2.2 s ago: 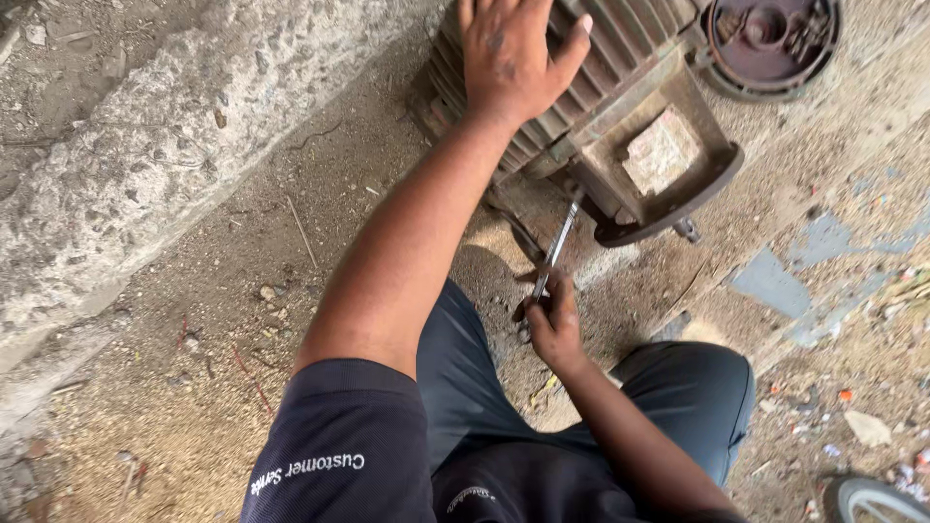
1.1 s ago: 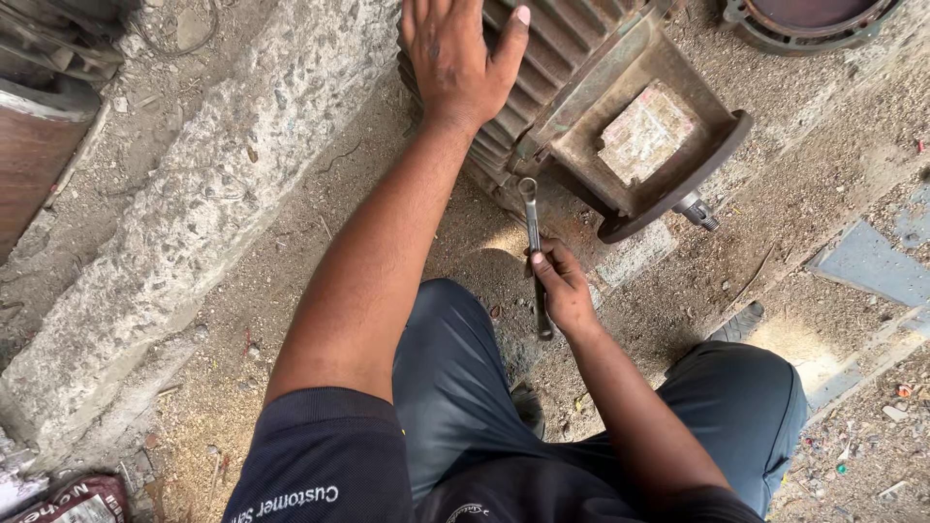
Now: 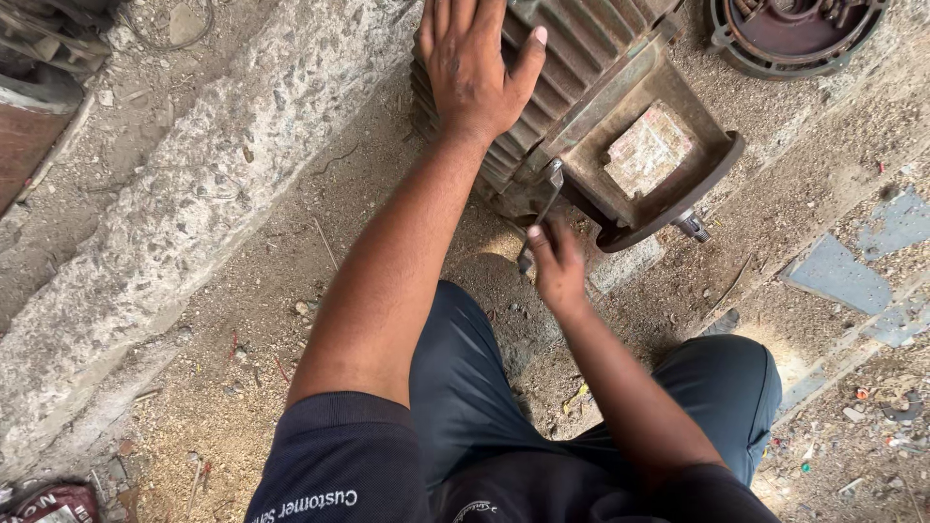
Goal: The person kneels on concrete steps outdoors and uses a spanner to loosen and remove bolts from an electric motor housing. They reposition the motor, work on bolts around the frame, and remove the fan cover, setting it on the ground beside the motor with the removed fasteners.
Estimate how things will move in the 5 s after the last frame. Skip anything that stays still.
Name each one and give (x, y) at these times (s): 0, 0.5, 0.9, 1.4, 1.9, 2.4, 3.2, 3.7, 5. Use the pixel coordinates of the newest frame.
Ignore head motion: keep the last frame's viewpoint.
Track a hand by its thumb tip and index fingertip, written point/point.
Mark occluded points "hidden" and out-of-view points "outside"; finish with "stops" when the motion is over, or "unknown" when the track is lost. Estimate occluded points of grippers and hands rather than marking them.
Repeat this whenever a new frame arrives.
steel ring spanner: (539, 219) (509, 244) (658, 98) (655, 85) (661, 98) (667, 105) (610, 279) (565, 204) (533, 258)
left hand: (536, 32)/outside (541, 34)/outside (542, 34)/outside (544, 29)/outside (558, 11)/outside (563, 17)/outside (559, 17)/outside (554, 20)/outside (570, 15)/outside
right hand: (538, 228)/(542, 218) (519, 244)/(520, 228) (699, 50)/(699, 60) (690, 21)/(716, 35) (696, 74)/(715, 30) (675, 110)/(658, 95) (607, 286)/(597, 280) (562, 211)/(551, 215) (520, 288)/(555, 230)

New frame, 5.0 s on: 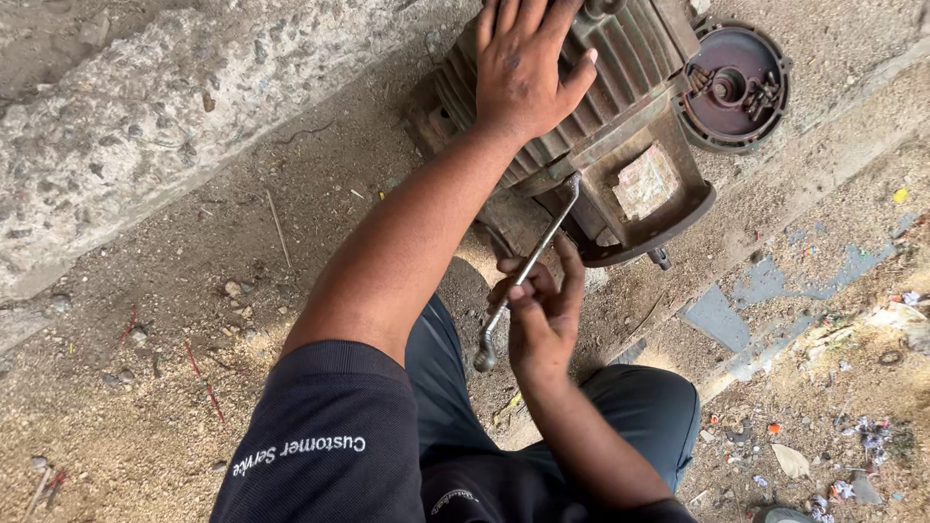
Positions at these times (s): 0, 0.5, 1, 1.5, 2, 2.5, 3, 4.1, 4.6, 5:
steel ring spanner: (530, 263) (657, 135) (652, 142) (685, 185) (582, 276) (539, 212) (546, 212) (542, 218) (551, 210) (522, 238)
right hand: (517, 289)/(551, 239) (693, 106)/(709, 103) (639, 164)/(650, 132) (659, 204)/(651, 186) (577, 290)/(568, 287) (544, 213)/(531, 213) (547, 216)/(532, 215) (545, 218)/(530, 216) (557, 207)/(546, 201) (525, 242)/(535, 235)

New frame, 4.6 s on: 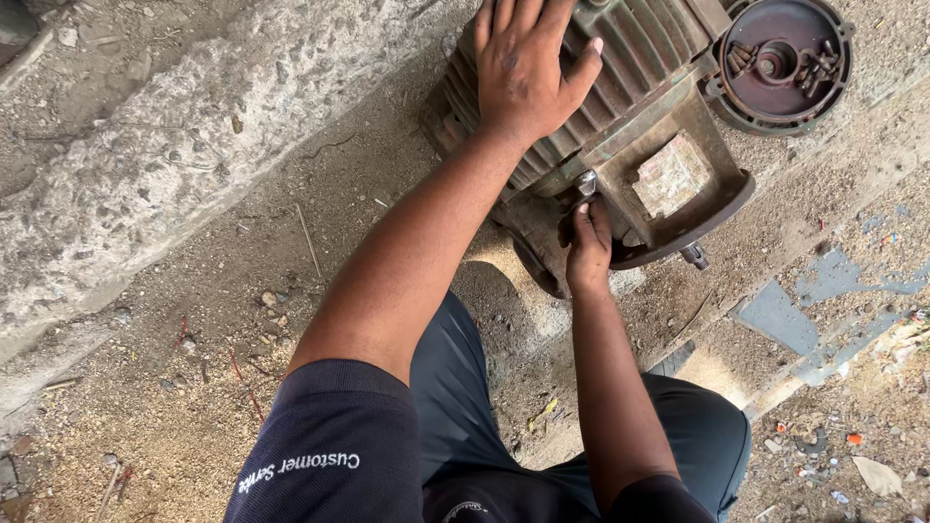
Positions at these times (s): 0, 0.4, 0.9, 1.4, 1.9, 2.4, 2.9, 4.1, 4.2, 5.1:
steel ring spanner: (577, 209) (544, 240) (723, 121) (709, 130) (646, 299) (537, 324) (560, 263) (533, 234) (526, 248) (657, 174)
left hand: (592, 41)/outside (597, 41)/outside (603, 43)/outside (601, 42)/outside (602, 39)/outside (591, 40)/outside (584, 43)/outside (575, 51)/outside (576, 50)/outside (589, 50)/outside
right hand: (583, 205)/(572, 200) (546, 244)/(557, 236) (698, 124)/(711, 123) (724, 109)/(722, 122) (648, 304)/(636, 300) (532, 354)/(531, 326) (555, 289)/(566, 261) (544, 232)/(529, 238) (541, 244)/(539, 243) (600, 174)/(635, 164)

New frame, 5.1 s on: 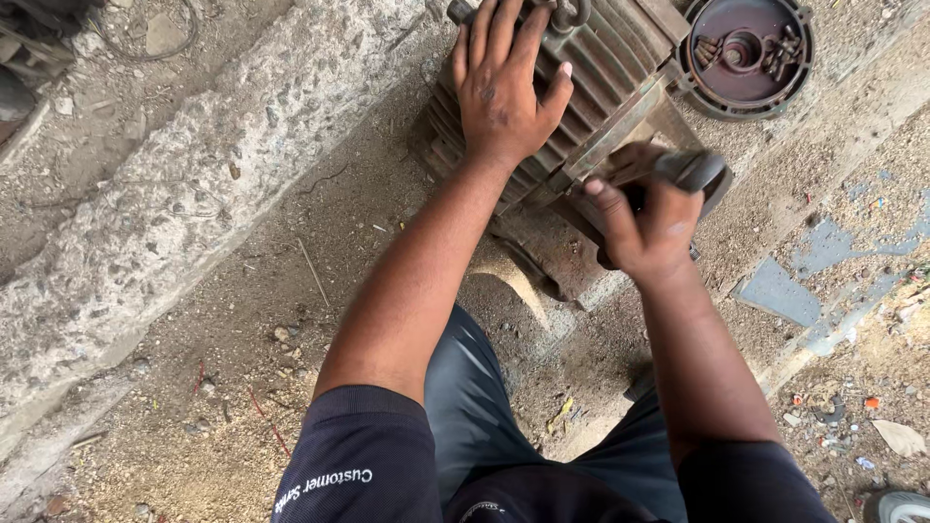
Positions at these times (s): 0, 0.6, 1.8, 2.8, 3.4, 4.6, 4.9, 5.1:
steel ring spanner: (639, 179) (661, 162) (703, 174) (644, 184) (688, 127) (661, 128) (663, 137) (658, 142)
left hand: (561, 67)/(539, 6) (563, 68)/(541, 10) (562, 63)/(540, 9) (589, 184)/(557, 129) (583, 192)/(551, 135) (566, 187)/(533, 137) (562, 201)/(518, 147) (546, 217)/(504, 160)
right hand: (586, 184)/(617, 172) (684, 116)/(806, 74) (829, 119)/(814, 152) (630, 137)/(698, 169) (732, 35)/(775, 41) (679, 66)/(729, 43) (712, 117)/(720, 97) (734, 131)/(724, 116)

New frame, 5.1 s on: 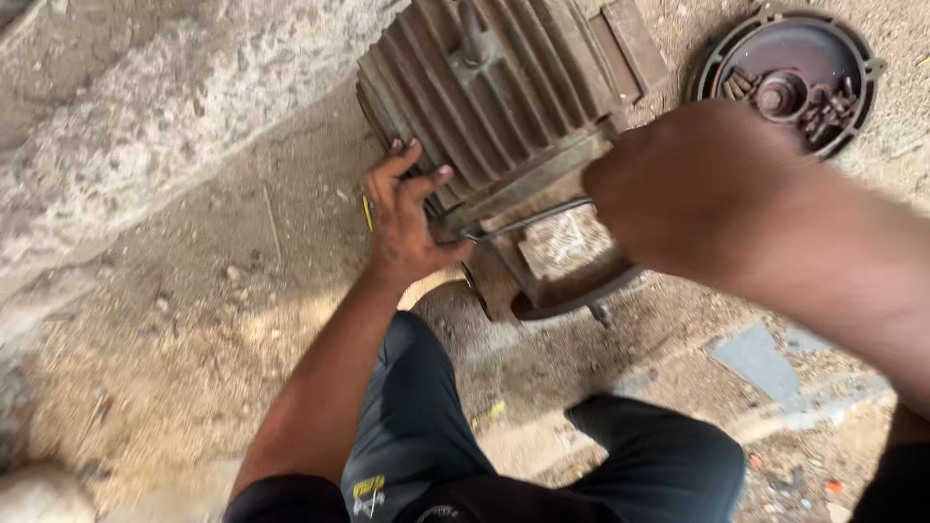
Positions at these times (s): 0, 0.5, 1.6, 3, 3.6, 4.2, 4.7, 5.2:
steel ring spanner: (581, 202) (550, 214) (544, 208) (572, 248) (568, 226) stops
finned electric motor: (501, 131) (501, 131) (501, 131) (507, 151) (502, 132) (502, 133) (504, 137) (503, 127)
left hand: (477, 239)/(441, 171) (472, 250)/(458, 180) (466, 255)/(459, 175) (468, 195)/(498, 250) (457, 153)/(504, 211) (460, 181)/(479, 241) (461, 174)/(479, 242) (466, 180)/(477, 245)
right hand: (660, 216)/(660, 193) (603, 219)/(621, 208) (579, 213)/(616, 185) (624, 253)/(645, 227) (606, 174)/(652, 179) (626, 145)/(656, 166) (622, 147)/(651, 167) (616, 153)/(644, 174)

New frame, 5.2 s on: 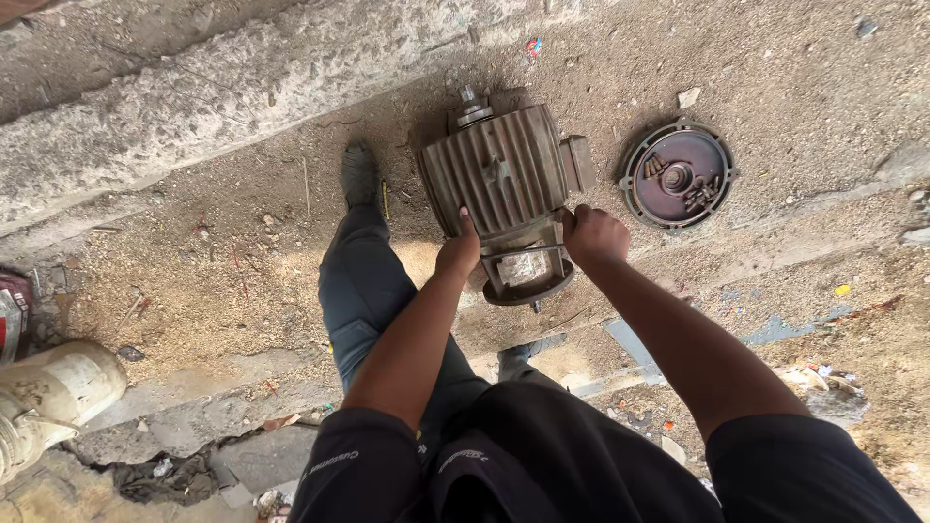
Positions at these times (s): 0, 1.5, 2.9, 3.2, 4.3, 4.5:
steel ring spanner: (526, 250) (537, 273) (573, 220) (576, 218) (549, 203) (553, 216)
left hand: (468, 205)/(465, 241) (502, 257)/(488, 270) (489, 173)/(408, 161) (498, 170)/(417, 157) (525, 284)/(522, 241) (526, 286)/(523, 242)
right hand: (564, 210)/(578, 224) (567, 284)/(572, 275) (577, 233)/(581, 228) (576, 227)/(583, 225) (563, 206)/(545, 195) (552, 217)/(549, 206)

